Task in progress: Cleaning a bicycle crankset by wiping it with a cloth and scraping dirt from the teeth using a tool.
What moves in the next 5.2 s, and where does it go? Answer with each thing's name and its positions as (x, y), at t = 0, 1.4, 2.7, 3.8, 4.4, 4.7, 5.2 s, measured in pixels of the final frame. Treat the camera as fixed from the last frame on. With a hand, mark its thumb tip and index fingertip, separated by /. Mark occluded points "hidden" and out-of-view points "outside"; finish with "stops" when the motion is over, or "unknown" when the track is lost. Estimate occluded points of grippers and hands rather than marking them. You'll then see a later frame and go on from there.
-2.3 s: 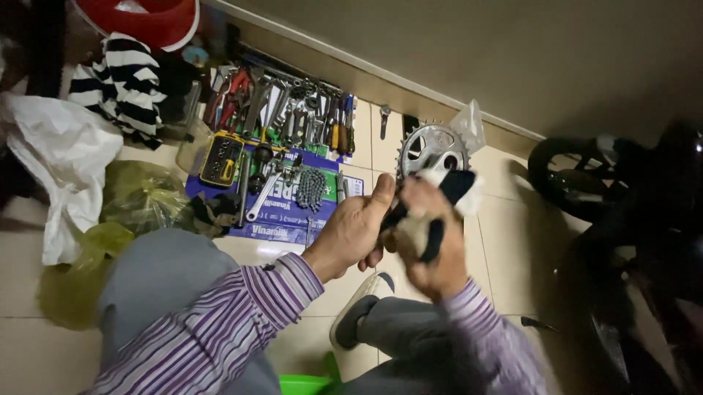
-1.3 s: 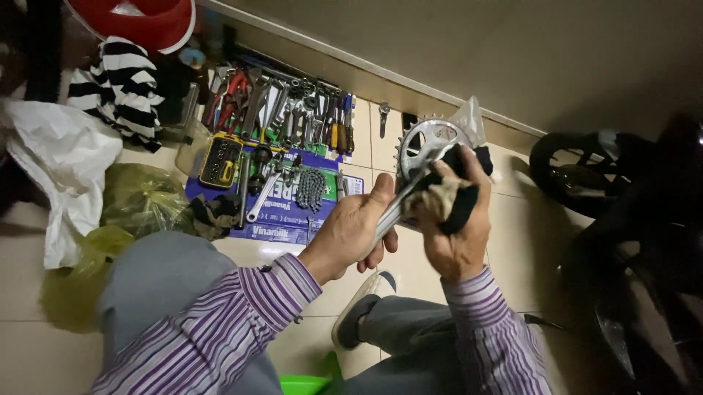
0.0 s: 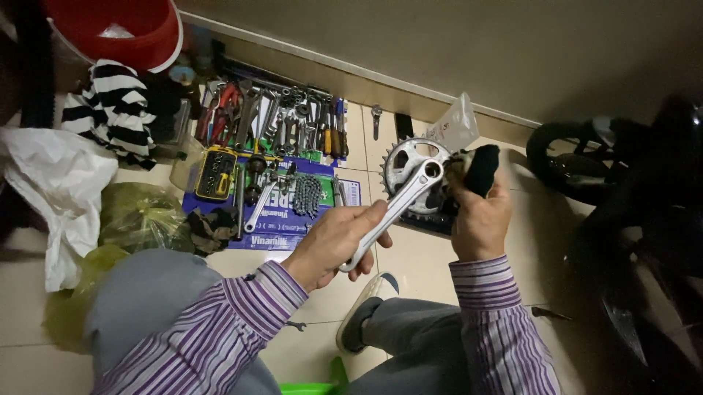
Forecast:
silver bicycle crankset: (415, 185) (393, 169) (380, 165) (393, 160) (403, 178) (404, 178) (415, 188)
black and white wiping cloth: (472, 172) (408, 204) (448, 195) (461, 188) (432, 191) (432, 188) (460, 200)
left hand: (383, 200)/(391, 229) (369, 193)/(382, 217) (390, 210)/(376, 208) (371, 186)/(384, 215) (385, 204)/(391, 232) (383, 207)/(390, 231) (386, 230)/(379, 233)
right hand: (439, 172)/(459, 156) (394, 212)/(404, 190) (456, 188)/(453, 175) (455, 188)/(481, 172) (429, 196)/(438, 192) (423, 202)/(429, 189) (458, 192)/(467, 177)

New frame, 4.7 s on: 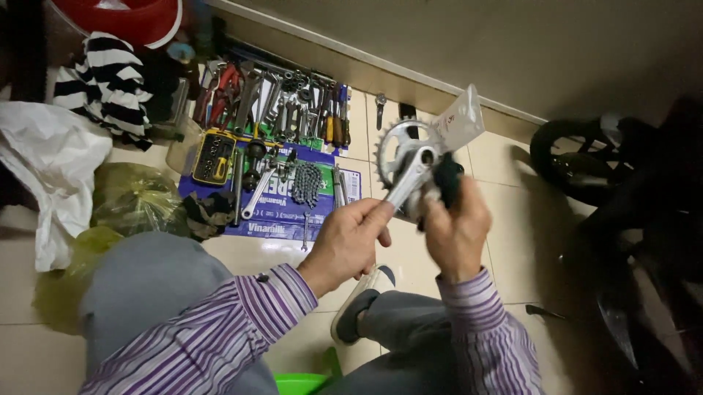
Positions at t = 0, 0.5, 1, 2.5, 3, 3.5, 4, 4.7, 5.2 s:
silver bicycle crankset: (414, 173) (425, 184) (421, 200) (325, 243) (321, 245) (314, 239) (316, 235) (324, 228) (315, 222)
black and white wiping cloth: (442, 184) (470, 199) (443, 215) (371, 254) (359, 249) (363, 273) (348, 274) (367, 265) (333, 309)
left hand: (391, 203)/(396, 227) (393, 226)/(385, 228) (384, 214)/(385, 194) (296, 103)/(316, 145) (301, 108)/(319, 150) (294, 103)/(318, 138) (282, 98)/(310, 138) (243, 101)/(280, 133) (243, 104)/(279, 131)
right hand: (432, 199)/(439, 186) (469, 190)/(479, 175) (441, 192)/(443, 195) (376, 253)/(372, 222) (359, 256)/(356, 226) (366, 270)/(357, 246) (351, 269)/(350, 239) (360, 268)/(374, 236) (324, 303)/(328, 284)

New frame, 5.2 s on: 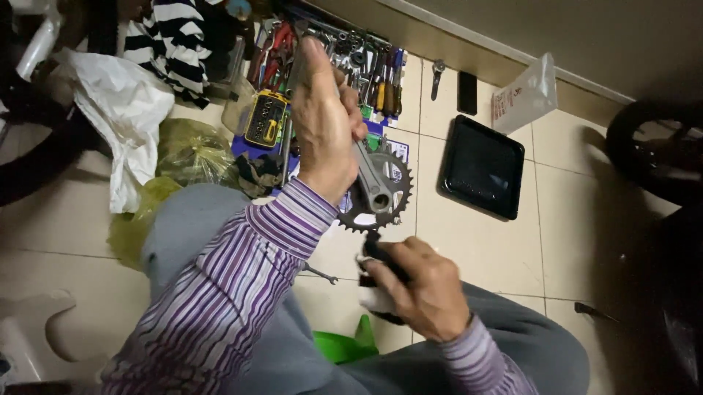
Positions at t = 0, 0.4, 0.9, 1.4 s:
silver bicycle crankset: (372, 187) (395, 197) (448, 190) (467, 208)
black and white wiping cloth: (380, 278) (408, 232) (469, 213) (492, 214)
left hand: (310, 50)/(343, 84) (349, 71)/(383, 94) (388, 96)/(404, 118) (436, 232)/(417, 235)
right hand: (371, 270)/(376, 253) (385, 232)/(412, 199) (450, 227)/(469, 194) (475, 209)/(485, 185)

